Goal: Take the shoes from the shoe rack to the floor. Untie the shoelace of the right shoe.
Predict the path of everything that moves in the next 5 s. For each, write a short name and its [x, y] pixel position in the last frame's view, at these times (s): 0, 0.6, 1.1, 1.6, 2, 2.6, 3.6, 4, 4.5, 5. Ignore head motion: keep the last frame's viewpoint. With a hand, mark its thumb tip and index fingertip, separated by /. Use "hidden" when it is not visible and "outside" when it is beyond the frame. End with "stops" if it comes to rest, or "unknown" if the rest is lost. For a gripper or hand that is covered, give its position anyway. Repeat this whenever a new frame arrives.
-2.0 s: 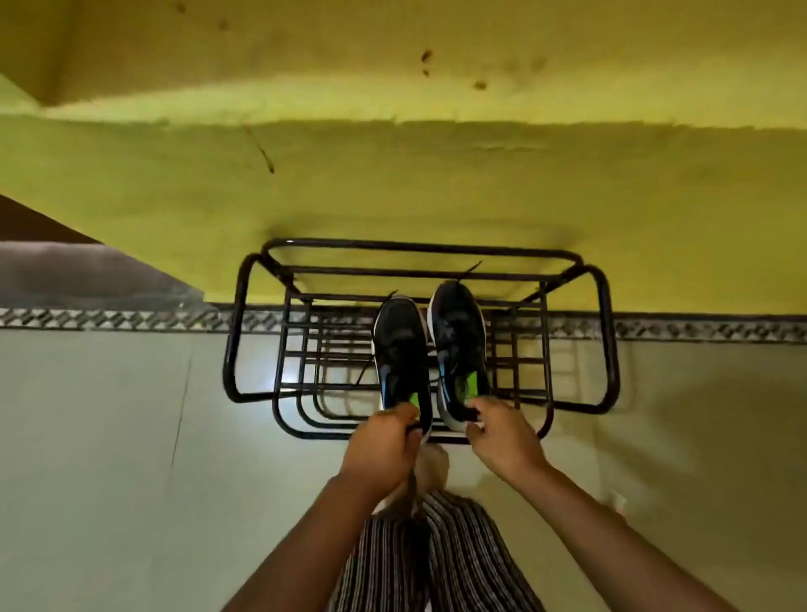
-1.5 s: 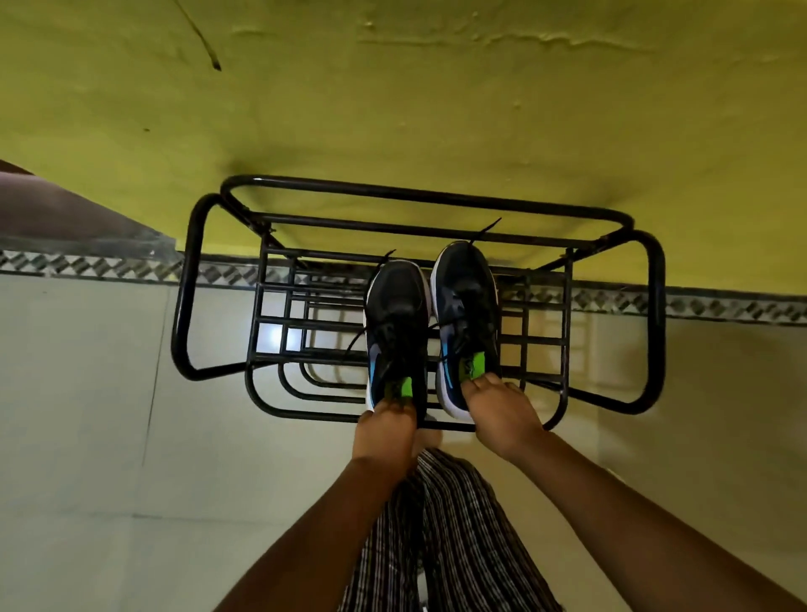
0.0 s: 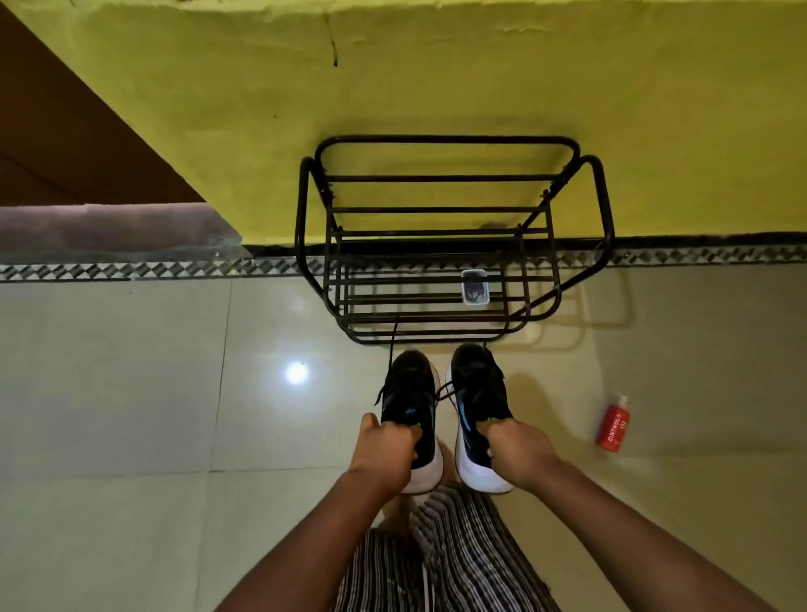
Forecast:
black sneaker with white sole: [411, 414] [411, 393] [407, 388] [406, 396] [407, 404] [408, 405] [402, 399] stops
black sneaker with white sole: [479, 411] [451, 396] [434, 391] [438, 402] [439, 411] stops
black shoelace: [477, 386] [450, 379] [434, 379] [440, 389] [441, 399] [442, 403] [451, 398] [440, 401] stops
left hand: [398, 438]/[414, 433] [402, 409]/[411, 408] [398, 433]/[402, 427] [402, 422]/[407, 416] [412, 434]/[412, 421] [420, 433]/[430, 411] [413, 441]/[425, 419] [433, 444]/[444, 421] stops
right hand: [493, 442]/[481, 429] [457, 410]/[451, 403] [435, 418]/[432, 415] [434, 422]/[429, 410] [445, 429]/[434, 419] [438, 428]/[439, 422] [453, 406]/[455, 410] [443, 406]/[442, 396] [454, 415]/[450, 405] [441, 402]/[441, 402]

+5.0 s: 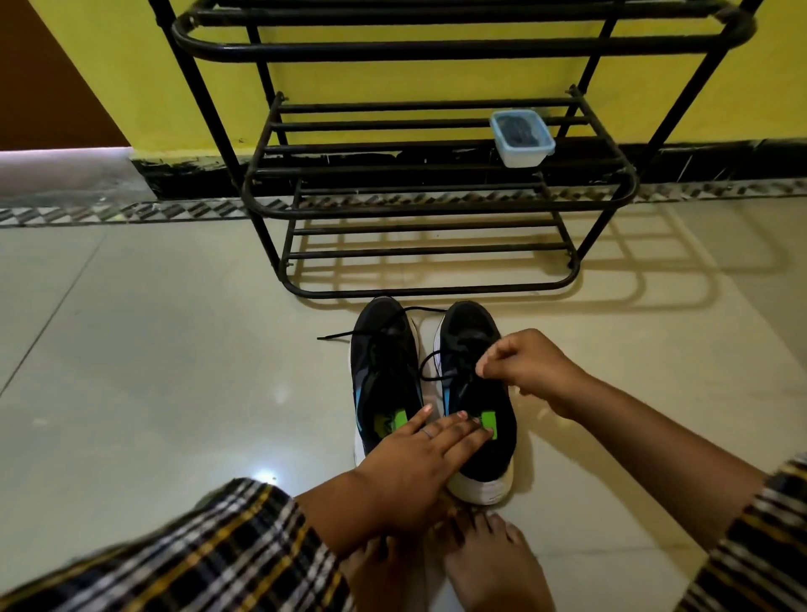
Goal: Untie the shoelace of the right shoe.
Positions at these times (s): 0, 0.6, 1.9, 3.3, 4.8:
black shoelace: [472, 358] [469, 357] [467, 359] [464, 365] [496, 368]
right hand: [477, 367]/[478, 368] [480, 349]/[483, 352] [475, 374]/[475, 365] [473, 381]/[467, 362] [535, 358]/[541, 365]

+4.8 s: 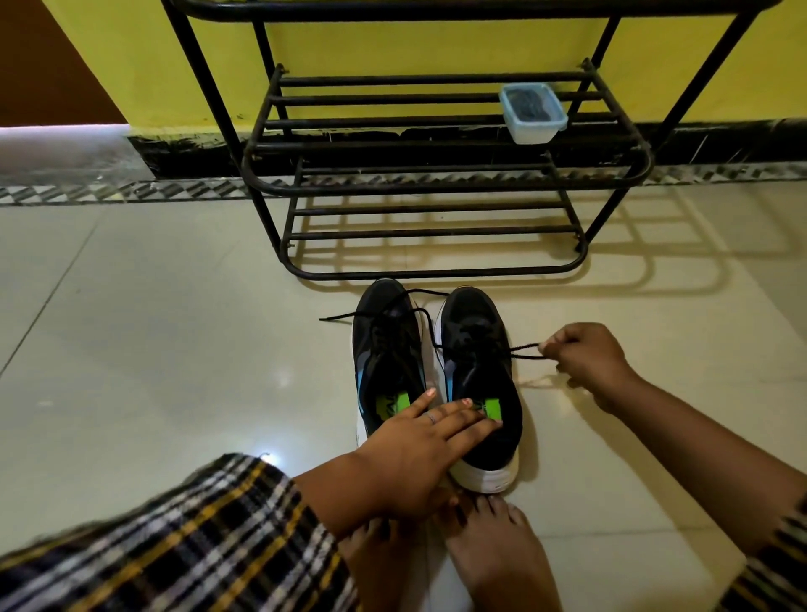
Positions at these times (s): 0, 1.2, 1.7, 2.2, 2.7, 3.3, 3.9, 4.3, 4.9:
black shoelace: [502, 351] [471, 349] [475, 345] [508, 349] [483, 345] [488, 361] [560, 404] [527, 407] [477, 362]
left hand: [468, 483]/[503, 406] [467, 488]/[502, 407] [471, 491]/[504, 409] [473, 489]/[503, 407] [474, 483]/[501, 405] [467, 491]/[496, 409] [482, 497]/[504, 407] [452, 533]/[474, 429] [493, 464]/[491, 397]
right hand: [541, 342]/[547, 348] [481, 361]/[468, 337] [485, 362]/[483, 354] [544, 328]/[544, 336] [504, 339]/[503, 308] [497, 370]/[498, 372] [606, 358]/[606, 351] [513, 330]/[516, 334] [475, 384]/[484, 364]

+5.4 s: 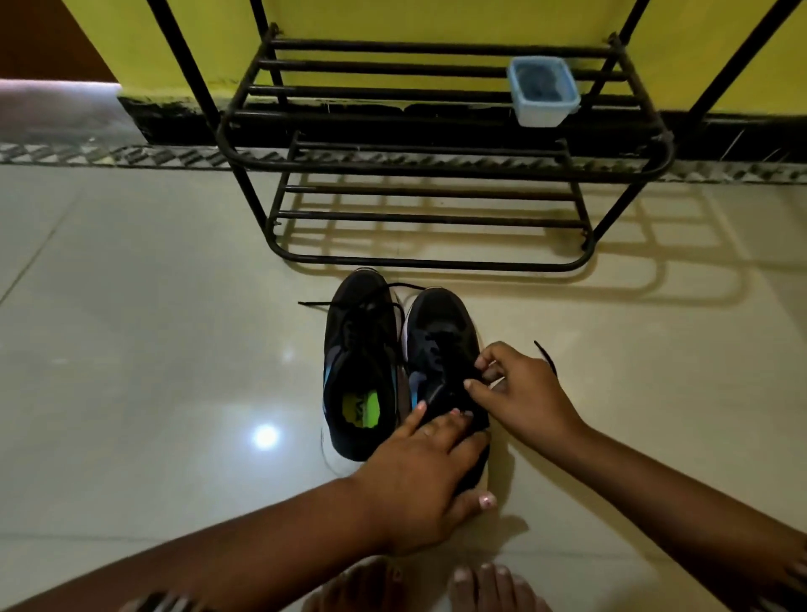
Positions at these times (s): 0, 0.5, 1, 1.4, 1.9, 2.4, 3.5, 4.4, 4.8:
black shoelace: [459, 363] [457, 364] [455, 359] [454, 363] [443, 352] [450, 360] [446, 337] [452, 342] [434, 308]
left hand: [494, 485]/[495, 411] [474, 475]/[495, 427] stops
right hand: [465, 380]/[475, 368] [466, 380]/[453, 345] [449, 355]/[450, 356] [451, 369]/[450, 362] [442, 361]/[440, 341] [455, 365]/[458, 364] [449, 317]/[450, 319] [461, 320]/[458, 329] [470, 282]/[469, 282]

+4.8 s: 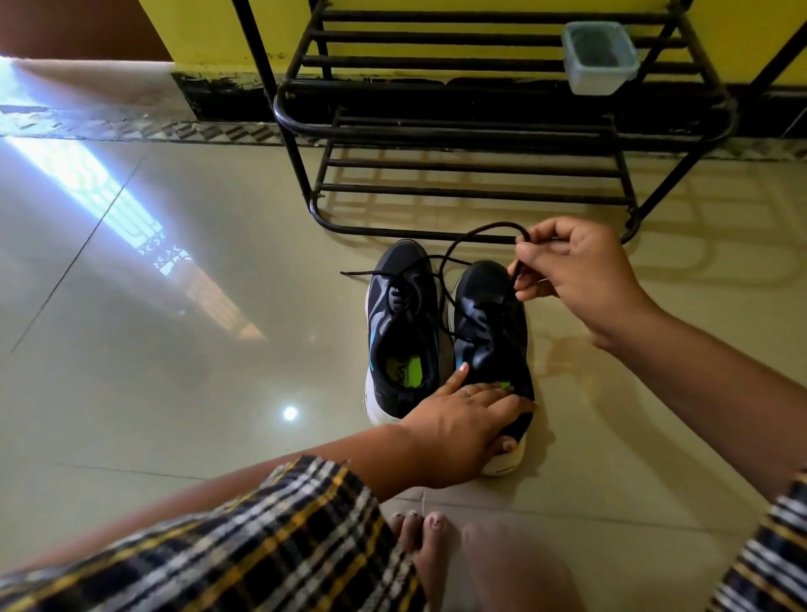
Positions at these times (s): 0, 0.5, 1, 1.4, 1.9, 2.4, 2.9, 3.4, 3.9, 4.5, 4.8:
black shoelace: [482, 271] [485, 317] [490, 316] [495, 332] [494, 327] [496, 329] [498, 329] [510, 335] [519, 333] [504, 328] [501, 336]
left hand: [511, 429]/[533, 390] [503, 438]/[537, 381] [454, 435]/[471, 375] [470, 444]/[477, 378] [479, 441]/[493, 373] [485, 437]/[495, 365] [490, 432]/[497, 362] [487, 431]/[494, 369] [486, 436]/[490, 374] [487, 438]/[489, 384] [484, 445]/[485, 390]
right hand: [521, 245]/[520, 243] [500, 338]/[492, 303] [521, 332]/[492, 304] [523, 345]/[494, 322] [498, 341]/[495, 320] [498, 350]/[495, 333] [505, 359]/[511, 344] [508, 373]/[521, 357] [532, 343]/[565, 351] [506, 340]/[499, 322] [500, 356]/[499, 350]

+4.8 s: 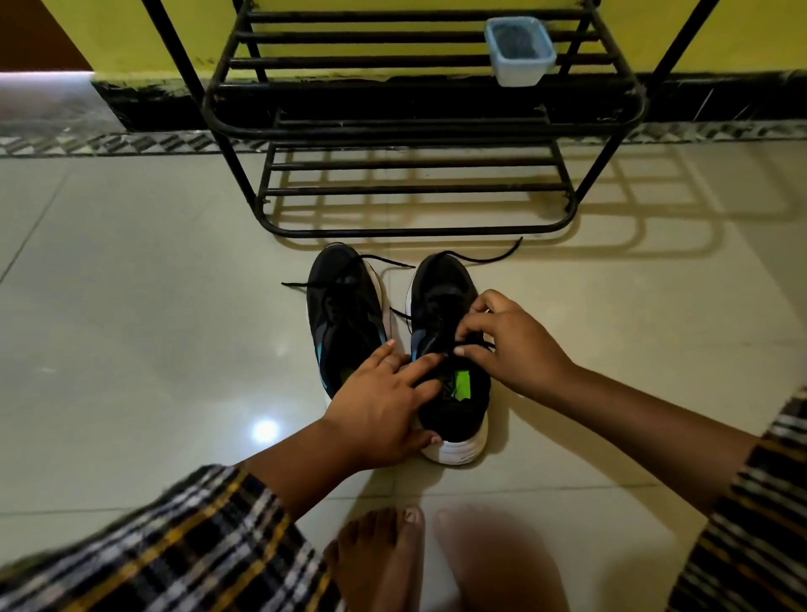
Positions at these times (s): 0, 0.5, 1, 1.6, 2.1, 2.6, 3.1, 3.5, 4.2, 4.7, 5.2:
black shoelace: [454, 323] [482, 313] [487, 309] [455, 327] [474, 324] [501, 330] [471, 330] [465, 330] [458, 343] [482, 272] [470, 327]
left hand: [446, 431]/[444, 378] [440, 445]/[440, 398] [446, 440]/[451, 389] [444, 442]/[447, 390] [441, 442]/[445, 393] [437, 451]/[439, 405] [436, 449]/[433, 401] [442, 441]/[446, 386] [441, 442]/[449, 389] [443, 440]/[449, 389] [446, 440]/[451, 395]
right hand: [455, 342]/[453, 337] [505, 286]/[495, 305] [499, 310]/[481, 271] [452, 342]/[445, 335] [488, 313]/[484, 312] [543, 319]/[543, 321] [490, 342]/[478, 332] [485, 346]/[463, 322] [457, 360]/[446, 348] [549, 239]/[531, 252] [477, 349]/[480, 314]

